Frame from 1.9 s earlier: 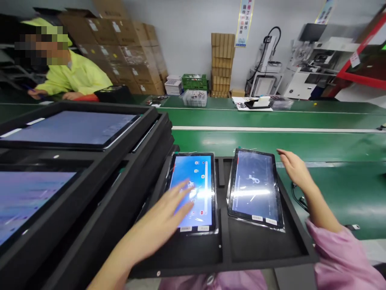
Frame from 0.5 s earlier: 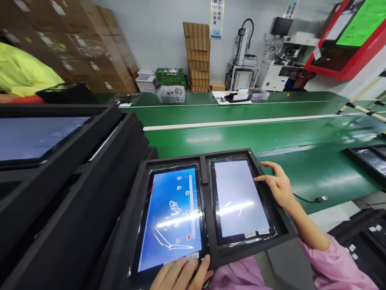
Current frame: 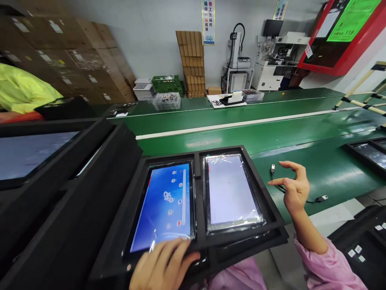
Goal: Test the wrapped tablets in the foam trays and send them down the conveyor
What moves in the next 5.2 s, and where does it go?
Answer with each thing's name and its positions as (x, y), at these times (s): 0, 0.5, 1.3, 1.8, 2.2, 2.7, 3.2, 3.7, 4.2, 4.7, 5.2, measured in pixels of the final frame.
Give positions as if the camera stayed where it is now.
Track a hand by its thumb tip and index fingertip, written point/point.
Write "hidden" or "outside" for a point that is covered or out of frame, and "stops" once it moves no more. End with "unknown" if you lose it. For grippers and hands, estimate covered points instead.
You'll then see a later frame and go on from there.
black foam tray: (199, 201) (200, 143) (232, 134) stops
plastic-wrapped tablet: (164, 206) (181, 143) (216, 136) stops
plastic-wrapped tablet: (231, 191) (216, 137) (243, 129) stops
plastic-wrapped tablet: hidden (177, 227) (177, 227) (174, 229) (173, 227) (170, 226) (174, 202) stops
plastic-wrapped tablet: hidden (235, 201) (235, 203) (235, 203) (237, 205) (234, 188) stops
short black USB cable: (274, 180) (274, 180) (274, 180) (274, 180) (274, 180) (274, 180) (274, 180) (276, 182) (270, 182) (265, 179) hidden
left hand: (191, 248)/(186, 243) (206, 149)/(200, 144) (194, 180)/(194, 179) (186, 180)/(184, 178) (176, 178)/(175, 184) (179, 176)/(177, 177) (172, 172)/(177, 170) (167, 205)/(168, 188) (223, 233)/(223, 213) (220, 232)/(219, 214) (218, 227)/(218, 217)
right hand: (285, 177)/(268, 182) (264, 177)/(253, 179) (251, 174)/(244, 173) (249, 172)/(239, 166) (231, 161)/(233, 167) (227, 150)/(232, 153) (237, 189)/(235, 190) (285, 194)/(288, 188) (273, 178)/(277, 178) (269, 144)/(270, 141) (210, 154)/(215, 153)

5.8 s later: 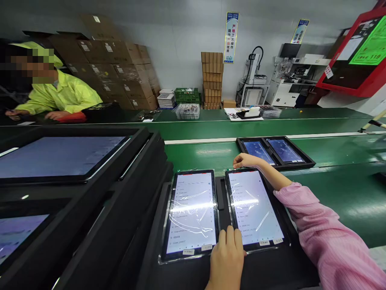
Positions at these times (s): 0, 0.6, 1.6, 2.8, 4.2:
short black USB cable: hidden hidden (211, 154) (184, 161) (189, 162)
left hand: (235, 246)/(236, 234) (234, 249)/(236, 235) (186, 247)/(173, 227) (184, 253)/(194, 252) (184, 250)/(194, 248)
right hand: (233, 169)/(238, 168) (233, 169)/(238, 169) (201, 160)/(210, 162) (179, 170)/(188, 171) (179, 173)/(188, 170)

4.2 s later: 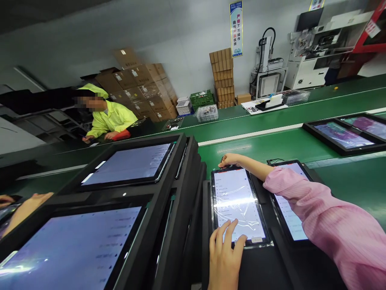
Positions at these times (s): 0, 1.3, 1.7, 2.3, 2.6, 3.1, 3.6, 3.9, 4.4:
left hand: (234, 238)/(243, 237) (233, 240)/(239, 229) (232, 240)/(228, 221) (234, 239)/(232, 225) (234, 239)/(235, 229) (234, 238)/(233, 228) stops
right hand: (215, 170)/(223, 166) (334, 233)/(319, 236) (344, 228)/(328, 233) (335, 218)/(313, 211) (324, 233)/(305, 224) (348, 228)/(322, 218) (337, 218)/(312, 208) (284, 181)/(274, 173) (283, 176)/(274, 162)

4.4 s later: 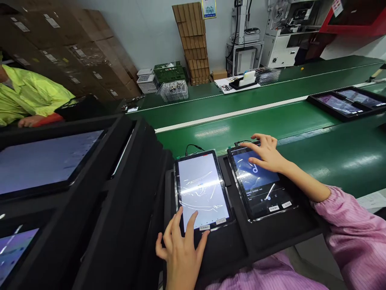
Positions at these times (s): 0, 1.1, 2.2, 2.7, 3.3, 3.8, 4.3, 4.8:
left hand: (197, 226)/(195, 214) (199, 227)/(195, 214) (195, 214)/(181, 193) (191, 214)/(180, 193) (187, 239)/(183, 200) (205, 244)/(197, 200) (194, 247)/(180, 204) (190, 233)/(176, 196)
right hand: (246, 159)/(240, 145) (285, 179)/(270, 164) unknown

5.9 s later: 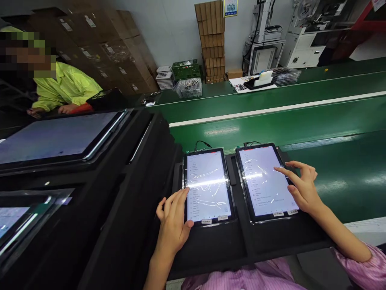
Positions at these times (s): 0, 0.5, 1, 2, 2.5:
left hand: (193, 223)/(187, 187) (197, 214)/(191, 186) (188, 205)/(178, 183) (187, 205)/(180, 184) (185, 201)/(179, 182)
right hand: (287, 184)/(274, 167) (289, 190)/(273, 174) (277, 220)/(263, 206) (287, 200)/(273, 189) (281, 170)/(282, 169)

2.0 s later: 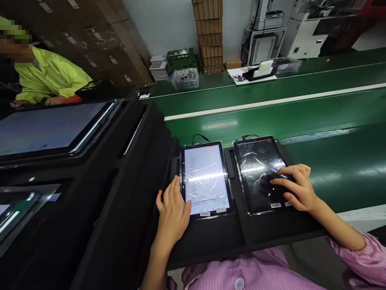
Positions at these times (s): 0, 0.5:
right hand: (285, 192)/(272, 181) (279, 163)/(280, 162)

